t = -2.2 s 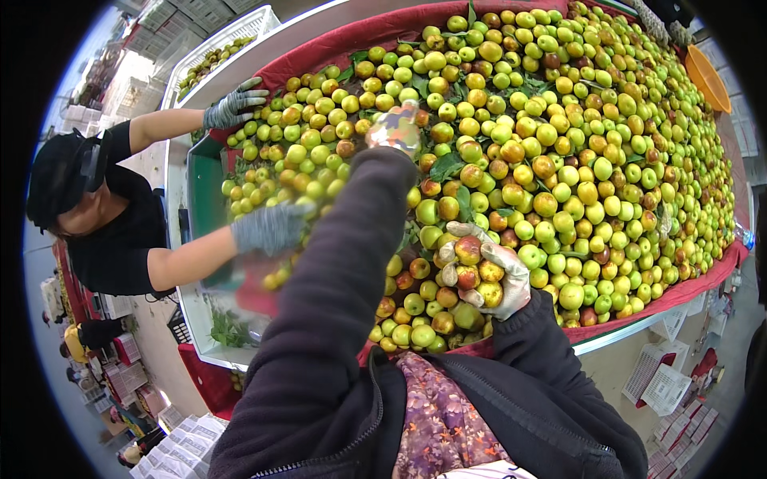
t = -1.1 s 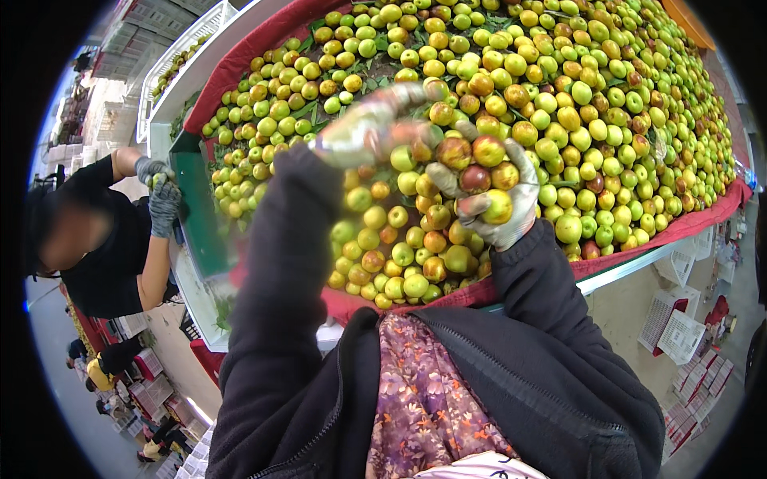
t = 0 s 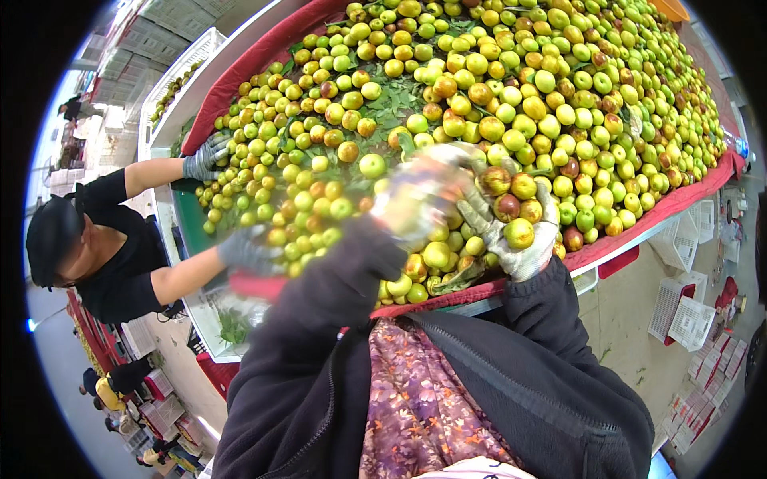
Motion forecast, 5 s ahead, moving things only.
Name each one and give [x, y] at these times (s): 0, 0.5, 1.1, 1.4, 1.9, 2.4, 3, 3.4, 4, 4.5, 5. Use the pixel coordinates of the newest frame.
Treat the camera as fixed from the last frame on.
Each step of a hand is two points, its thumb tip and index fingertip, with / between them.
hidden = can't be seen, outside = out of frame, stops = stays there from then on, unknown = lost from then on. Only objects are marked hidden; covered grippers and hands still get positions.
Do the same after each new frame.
handful of reddish jujubes: [513, 204] [532, 204] [503, 196] [490, 213] [369, 342] hidden hidden hidden hidden hidden hidden
red-brown jujube: hidden hidden hidden hidden [283, 339] [313, 385] hidden hidden hidden hidden hidden
green leafy sprig: hidden hidden hidden hidden hidden hidden [330, 227] [330, 227] [330, 227] [305, 168] [276, 90]
left hand: [444, 177]/[456, 154] [365, 119]/[367, 106] [300, 125]/[291, 119] [275, 190]/[280, 179] [270, 340]/[290, 327] [313, 388]/[309, 372] [303, 347]/[304, 333] [311, 218]/[303, 207] [318, 229]/[308, 218] [298, 227]/[292, 225] [259, 186]/[263, 181]
right hand: [544, 182]/[506, 160] [568, 190]/[536, 162] [537, 175]/[498, 156] [520, 188]/[479, 172] [365, 312]/[335, 324] [347, 360]/[352, 356] [439, 233]/[428, 201] [402, 196]/[387, 178] [279, 160]/[280, 157] [289, 172]/[290, 162] [302, 62]/[295, 57]

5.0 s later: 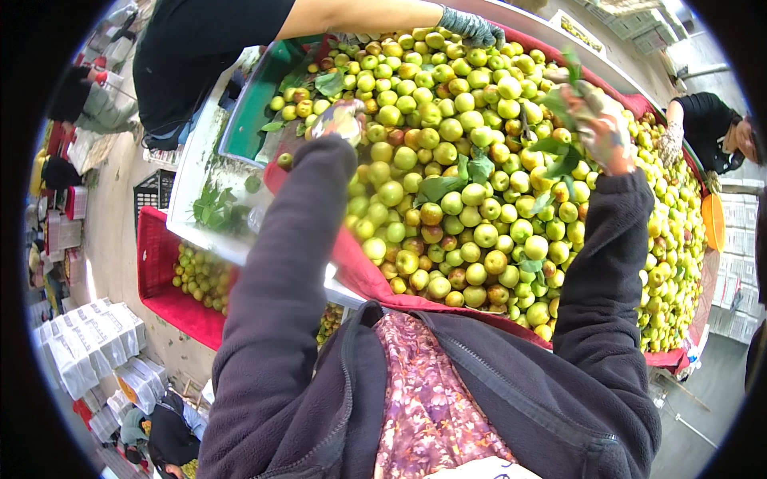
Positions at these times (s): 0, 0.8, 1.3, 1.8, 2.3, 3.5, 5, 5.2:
green leafy sprig: [566, 114] hidden hidden [463, 202] [332, 279] [529, 421] hidden hidden
few yellow-red jujubes: hidden hidden hidden [323, 95] [251, 295] hidden hidden hidden
left hand: [364, 111]/[368, 110] [343, 129]/[340, 129] [300, 116]/[295, 120] [332, 82]/[332, 84] [250, 312]/[264, 275] [333, 116]/[332, 115] [476, 145]/[487, 126] [479, 131]/[481, 122]
right hand: [555, 99]/[545, 85] [381, 146]/[385, 146] [396, 148]/[393, 146] [447, 200]/[435, 193] [293, 296]/[285, 291] [540, 422]/[534, 419] [455, 258]/[438, 249] [472, 269]/[452, 263]

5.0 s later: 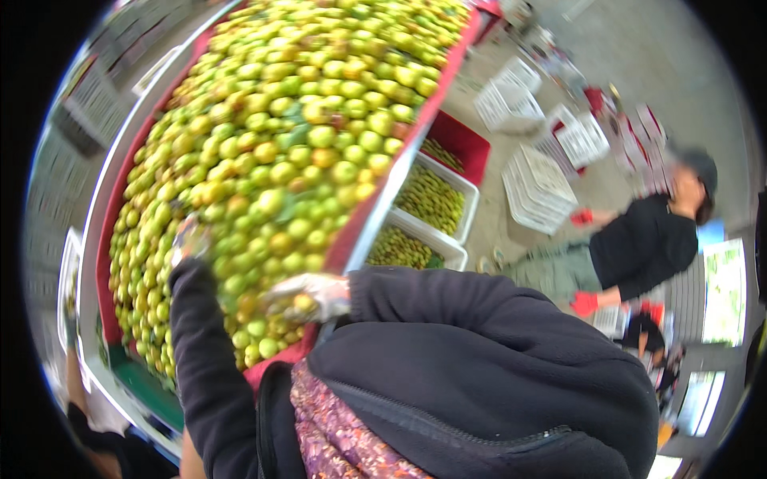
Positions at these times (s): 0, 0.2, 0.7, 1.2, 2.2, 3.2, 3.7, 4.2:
handful of orange-yellow jujubes: hidden hidden hidden [283, 381] [272, 308] hidden hidden hidden
green jujube leaves: hidden hidden [287, 206] [287, 206] [287, 206] [287, 206] [194, 287] [231, 400]
left hand: [206, 229]/[193, 215] [185, 236]/[180, 230] [230, 321]/[240, 293] [255, 393]/[247, 367] [241, 316]/[252, 279] [323, 441]/[310, 444] [189, 284]/[181, 274] [234, 400]/[231, 388]
right hand: [274, 286]/[267, 298] [285, 270]/[280, 288] [262, 339]/[239, 320] [216, 117]/[210, 113] [290, 293]/[265, 275] [341, 120]/[319, 110] [322, 193]/[298, 167] [300, 204]/[283, 184]

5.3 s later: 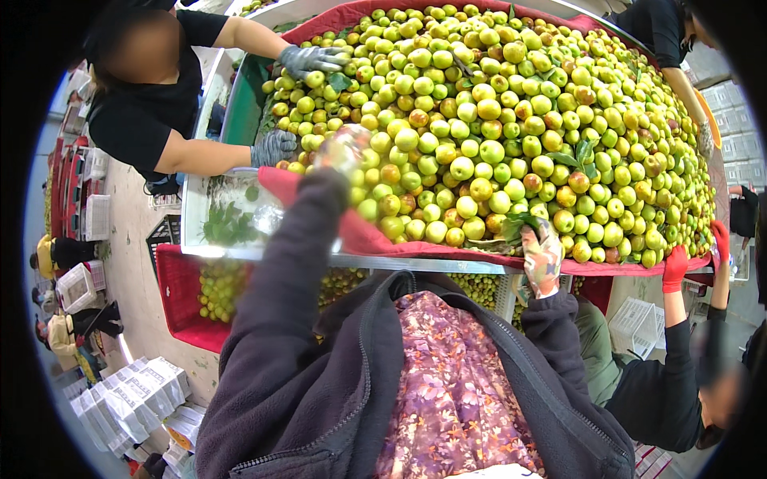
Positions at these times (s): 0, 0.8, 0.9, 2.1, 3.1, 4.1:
dark green leaves: [523, 224] [318, 257] [306, 269] hidden hidden hidden
left hand: [360, 138]/[368, 137] [280, 277]/[286, 281] [281, 290]/[285, 290] [317, 80]/[314, 68] [397, 70]/[398, 66] [415, 25]/[412, 25]
right hand: [525, 227]/[525, 216] [344, 266]/[325, 237] [337, 279]/[314, 253] [408, 136]/[391, 136] [441, 121]/[425, 112] [459, 117]/[441, 125]

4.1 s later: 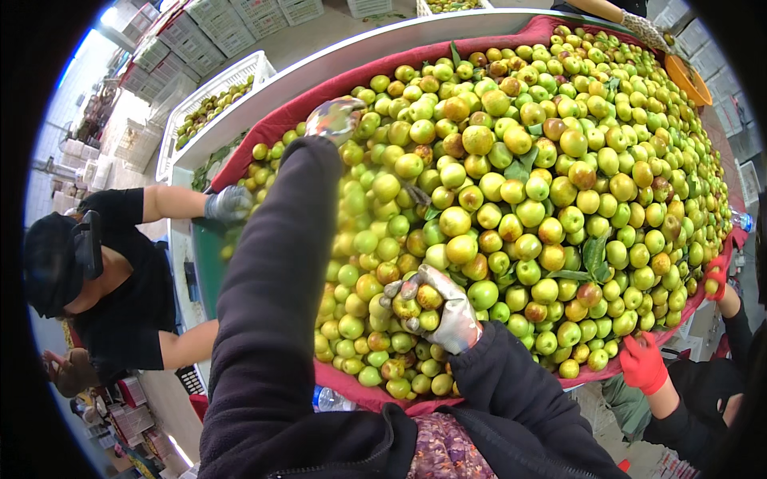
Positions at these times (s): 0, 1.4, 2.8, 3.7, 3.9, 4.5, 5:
handful of yellow-green jujubes: [418, 307] [372, 377] hidden hidden hidden hidden hidden
left hand: [347, 115]/[344, 114] [370, 377]/[348, 361] [326, 148]/[320, 140] [379, 223]/[380, 206] [369, 233]/[371, 221] [322, 183]/[317, 175] [382, 233]/[377, 224]
right hand: [430, 267]/[412, 293] [375, 342]/[344, 353] [412, 321]/[390, 310] [430, 274]/[404, 266] [419, 291]/[398, 280] [417, 332]/[388, 293] [417, 298]/[397, 291]

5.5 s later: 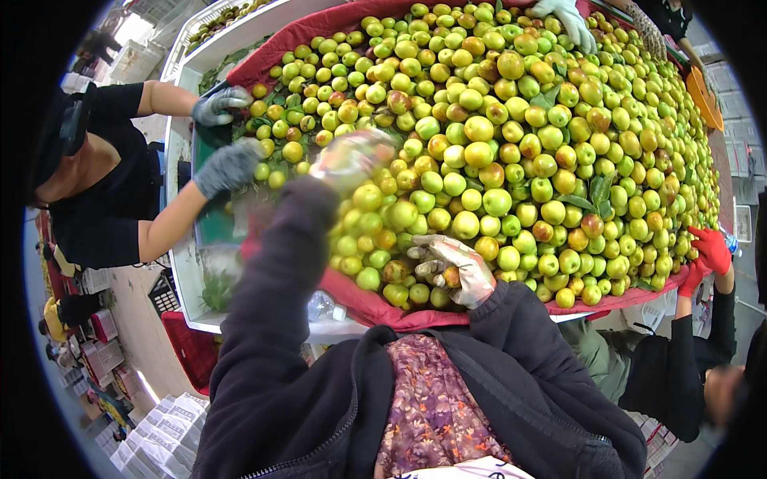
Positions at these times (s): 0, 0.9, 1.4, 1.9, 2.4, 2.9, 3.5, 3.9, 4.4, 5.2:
handful of blemished jujubes: [449, 277] [454, 275] [460, 270] [484, 258] [496, 254] [507, 258] [511, 261] [519, 263] [523, 251] [537, 280]
left hand: [373, 153]/[381, 143] [406, 190]/[407, 180] [382, 129]/[381, 119] [394, 118]/[392, 112] [444, 103]/[449, 86] [520, 75]/[520, 74] [505, 55]/[503, 42] [446, 90]/[448, 76] [472, 102]/[477, 92] [435, 79]/[431, 68]
right hand: [440, 240]/[417, 238] [461, 221]/[419, 225] [468, 236]/[439, 228] [499, 235]/[461, 221] [515, 226]/[477, 215] [529, 236]/[492, 222] [533, 240]/[496, 223] [544, 242]/[507, 225] [560, 238]/[523, 212] [567, 265]/[535, 243]

